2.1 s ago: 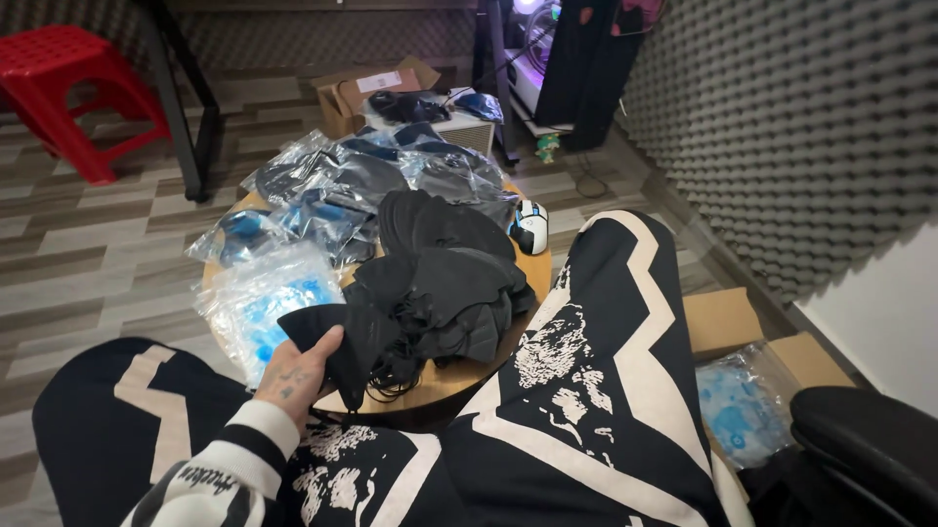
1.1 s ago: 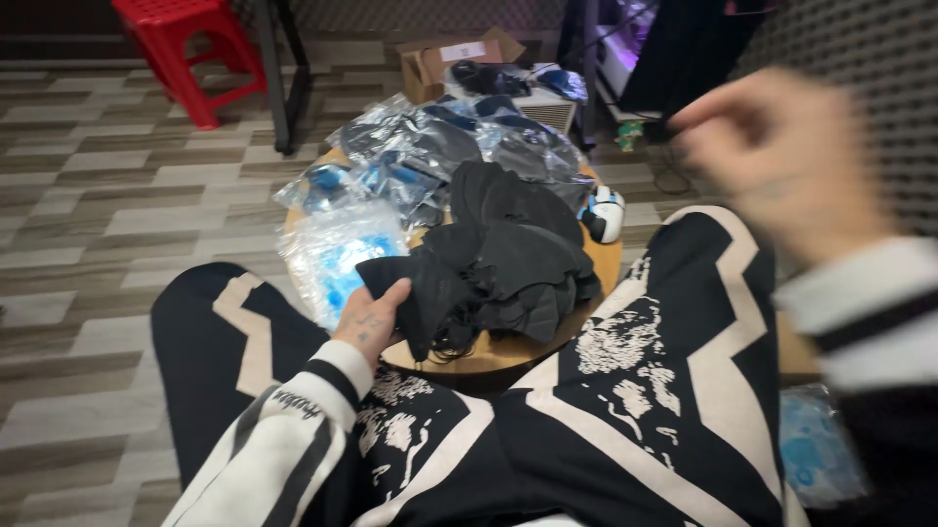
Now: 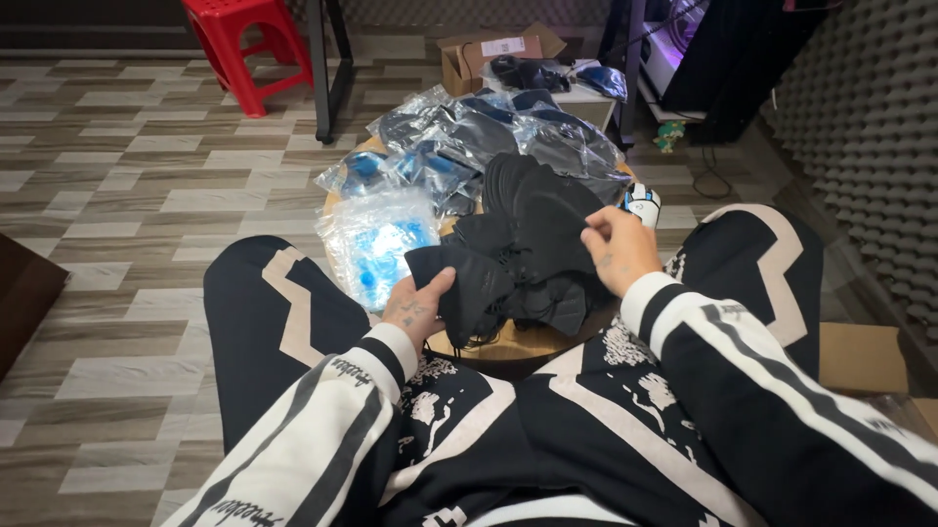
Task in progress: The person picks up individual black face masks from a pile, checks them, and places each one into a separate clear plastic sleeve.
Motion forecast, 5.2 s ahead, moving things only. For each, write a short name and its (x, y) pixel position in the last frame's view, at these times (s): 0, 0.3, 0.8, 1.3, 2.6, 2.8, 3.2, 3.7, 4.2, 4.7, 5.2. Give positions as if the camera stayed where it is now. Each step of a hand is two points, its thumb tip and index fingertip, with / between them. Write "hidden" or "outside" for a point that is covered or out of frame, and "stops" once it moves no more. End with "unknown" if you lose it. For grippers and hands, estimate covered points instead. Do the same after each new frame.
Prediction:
stack of black face masks: (459, 285) (451, 281) (463, 296) (478, 293) (464, 292) (464, 293) (468, 294) (464, 294) (448, 282) (463, 290) (478, 299)
black face mask: (557, 234) (554, 250) (479, 278) (485, 287) hidden hidden hidden hidden hidden hidden hidden
black face mask: hidden hidden hidden (557, 252) (557, 252) (557, 252) (557, 252) (549, 257) (529, 271) (479, 281) (487, 297)
left hand: (454, 263)/(436, 275) (439, 252)/(432, 267) (458, 249)/(460, 265) (447, 237)/(446, 258) (444, 264)/(439, 281) (447, 262)/(441, 279) (451, 264)/(442, 281) (448, 265)/(442, 281) (436, 254)/(431, 270) (468, 270)/(467, 276) (457, 247)/(454, 276)
right hand: (588, 233)/(590, 225) (593, 233)/(588, 226) (520, 258)/(522, 252) (519, 254)/(512, 259) (567, 257)/(572, 243) (569, 261)/(588, 231) (569, 274)/(596, 235) (589, 243)/(592, 237) (570, 233)/(564, 233) (522, 262)/(524, 259) (517, 267)/(520, 262)

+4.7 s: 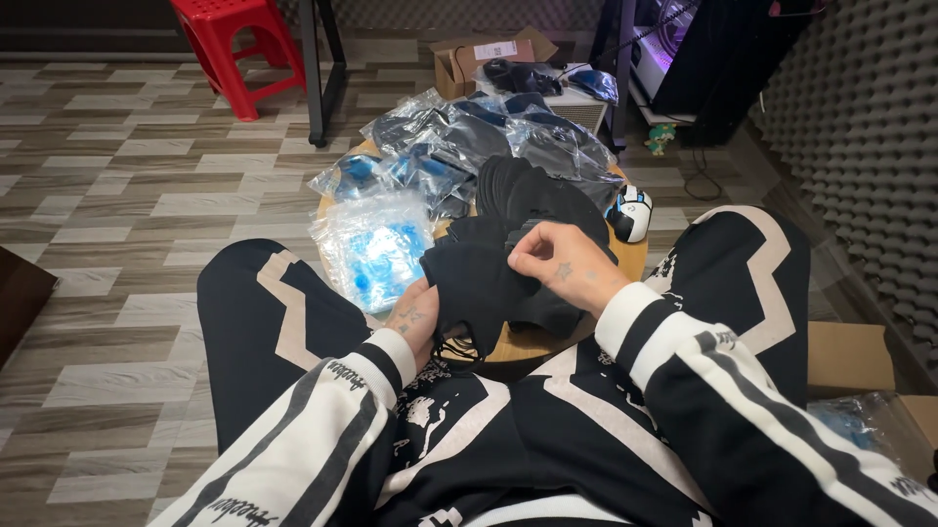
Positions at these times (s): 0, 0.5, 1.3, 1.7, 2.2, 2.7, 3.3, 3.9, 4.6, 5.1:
stack of black face masks: (457, 291) (471, 300) (477, 300) (458, 292) (459, 294) (458, 293) (467, 290) (450, 279) (467, 293) (478, 296)
black face mask: hidden hidden (552, 256) (552, 256) (536, 258) (538, 257) (543, 258) (528, 271) (477, 291) (474, 297)
left hand: (462, 271)/(460, 278) (451, 248)/(448, 277) (470, 261)/(471, 278) (439, 267)/(430, 284) (440, 268)/(430, 286) (440, 269)/(432, 284) (448, 264)/(445, 279) (436, 253)/(436, 271) (439, 235)/(454, 261) (431, 233)/(458, 239)
right hand: (516, 263)/(518, 261) (511, 268)/(513, 264) (510, 274)/(511, 275) (557, 277)/(590, 246) (552, 266)/(567, 228) (559, 259)/(576, 227) (574, 258)/(583, 242) (575, 247)/(573, 238) (520, 270)/(523, 265) (515, 270)/(512, 275)

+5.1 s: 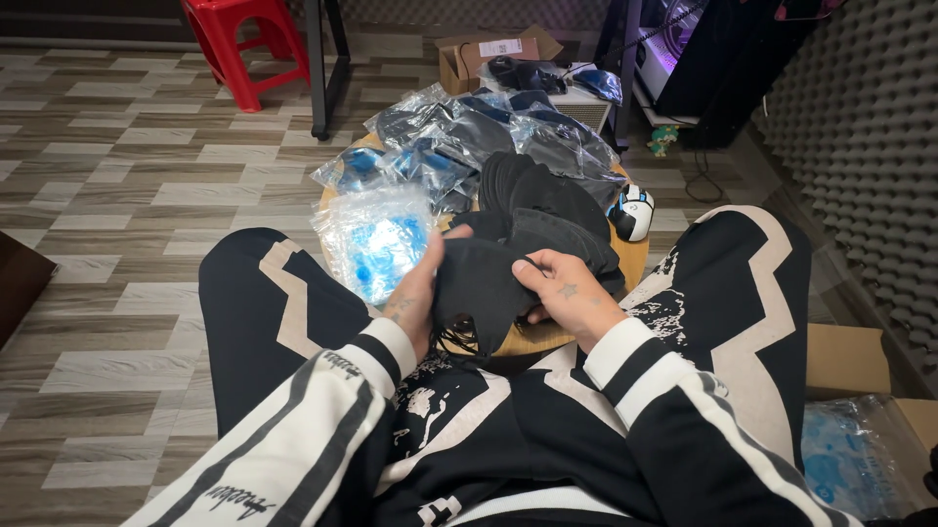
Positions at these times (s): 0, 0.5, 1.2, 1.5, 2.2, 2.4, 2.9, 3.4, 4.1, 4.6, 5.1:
stack of black face masks: (479, 290) (480, 286) (464, 281) (466, 283) (455, 276) (451, 273) (467, 286) (476, 285) (478, 283) (465, 281) (469, 284)
black face mask: (558, 236) (558, 236) (558, 236) (558, 236) (555, 244) (527, 264) (478, 270) (481, 278) (478, 281) hidden hidden
left hand: (434, 225)/(461, 233) (446, 229)/(466, 243) (439, 256)/(435, 272) (441, 257)/(436, 272) (433, 250)/(429, 264) (436, 249)/(437, 262) (451, 243)/(458, 262) (449, 238)/(451, 261) (440, 228)/(462, 238) (438, 253)/(428, 267) (442, 257)/(432, 268)
right hand: (517, 265)/(514, 270) (510, 254)/(508, 258) (555, 264)/(574, 236) (556, 264)/(577, 239) (597, 222)/(594, 219) (552, 238)/(547, 232) (511, 252)/(512, 246) (508, 249)/(508, 254) (502, 244)/(500, 260) (545, 258)/(556, 250) (563, 263)/(589, 238)

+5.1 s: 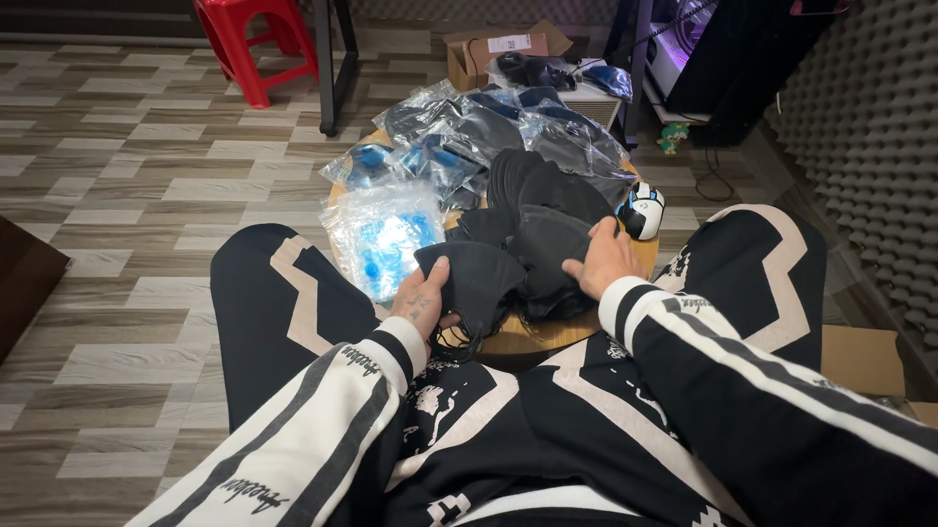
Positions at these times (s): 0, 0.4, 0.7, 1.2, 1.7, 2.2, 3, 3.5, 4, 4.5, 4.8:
stack of black face masks: (475, 281) (472, 278) (457, 273) (470, 284) (484, 282) (485, 280) (469, 274) (473, 276) (472, 277) (457, 271) (466, 289)
black face mask: (553, 246) (561, 235) (566, 228) (484, 267) (495, 271) (493, 275) hidden hidden hidden hidden hidden
black face mask: hidden hidden hidden hidden hidden (560, 232) (560, 232) (560, 232) (556, 241) (542, 259) (479, 273)
left hand: (447, 254)/(438, 265) (445, 253)/(433, 263) (435, 245)/(423, 256) (455, 244)/(452, 253) (453, 227)/(458, 252) (431, 222)/(460, 216) (447, 249)/(444, 266) (451, 249)/(444, 265) (449, 251)/(443, 265) (443, 246)/(435, 257) (452, 248)/(447, 257)
right hand: (570, 261)/(596, 235) (598, 224)/(598, 219) (607, 212)/(601, 210) (528, 251)/(531, 247) (525, 253)/(532, 248) (518, 249)/(509, 260) (533, 256)/(533, 252) (565, 270)/(587, 241) (594, 233)/(597, 225) (568, 237)/(564, 234) (516, 256)/(511, 249)

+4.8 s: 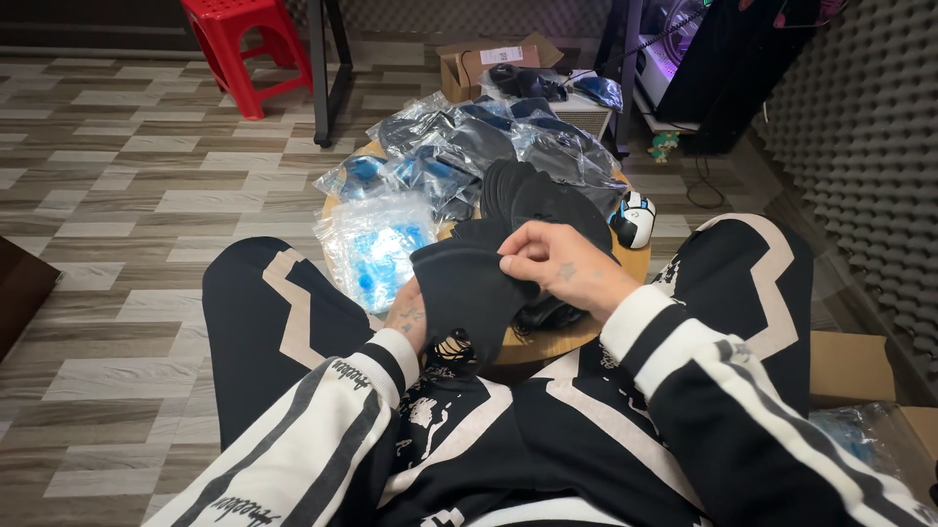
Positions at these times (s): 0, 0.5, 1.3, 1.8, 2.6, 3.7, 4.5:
stack of black face masks: (460, 299) (472, 297) (486, 294) (481, 293) (472, 285) (469, 285) (472, 298)
black face mask: (469, 287) (479, 289) (488, 292) (482, 292) hidden hidden hidden
black face mask: hidden hidden (556, 243) (556, 243) (556, 243) (549, 254) (481, 288)
left hand: (446, 258)/(441, 267) (464, 261)/(466, 269) (432, 240)/(461, 231) (449, 242)/(466, 251) (448, 261)/(445, 273) (443, 261)/(441, 271) (462, 256)/(464, 267)
right hand: (509, 266)/(505, 258) (521, 267)/(524, 263) (519, 266)/(510, 282) (511, 262)/(508, 276) (551, 280)/(546, 275) (585, 241)/(584, 234) (513, 257)/(514, 249)

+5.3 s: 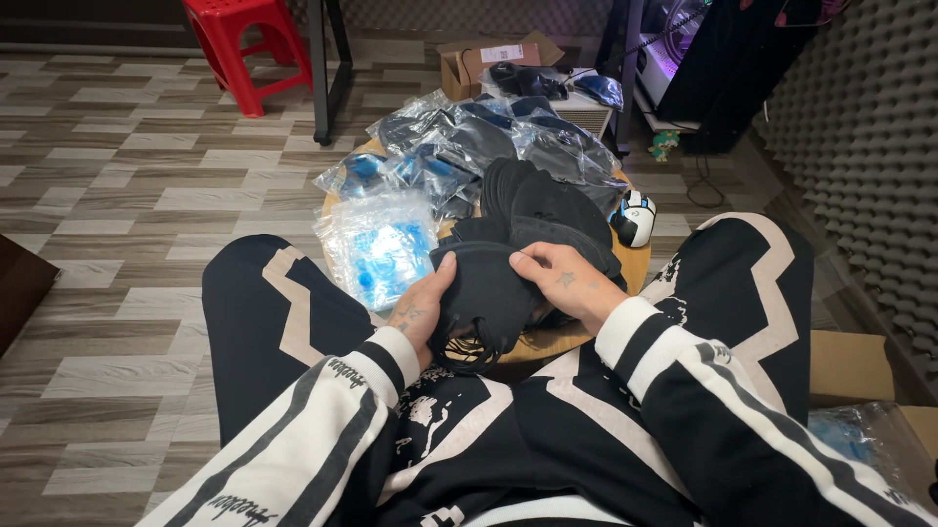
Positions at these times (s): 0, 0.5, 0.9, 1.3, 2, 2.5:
stack of black face masks: (482, 294) (483, 292) (480, 289) (466, 286) (469, 287) (459, 282)
left hand: (455, 247)/(455, 261) (431, 235)/(463, 230) (465, 258)/(467, 273) (441, 263)/(437, 278) (444, 266)/(443, 281) (437, 261)/(433, 274)
right hand: (515, 255)/(513, 263) (509, 255)/(505, 269) (504, 247)/(503, 259) (537, 271)/(541, 265) (565, 261)/(568, 244) (599, 228)/(596, 223)

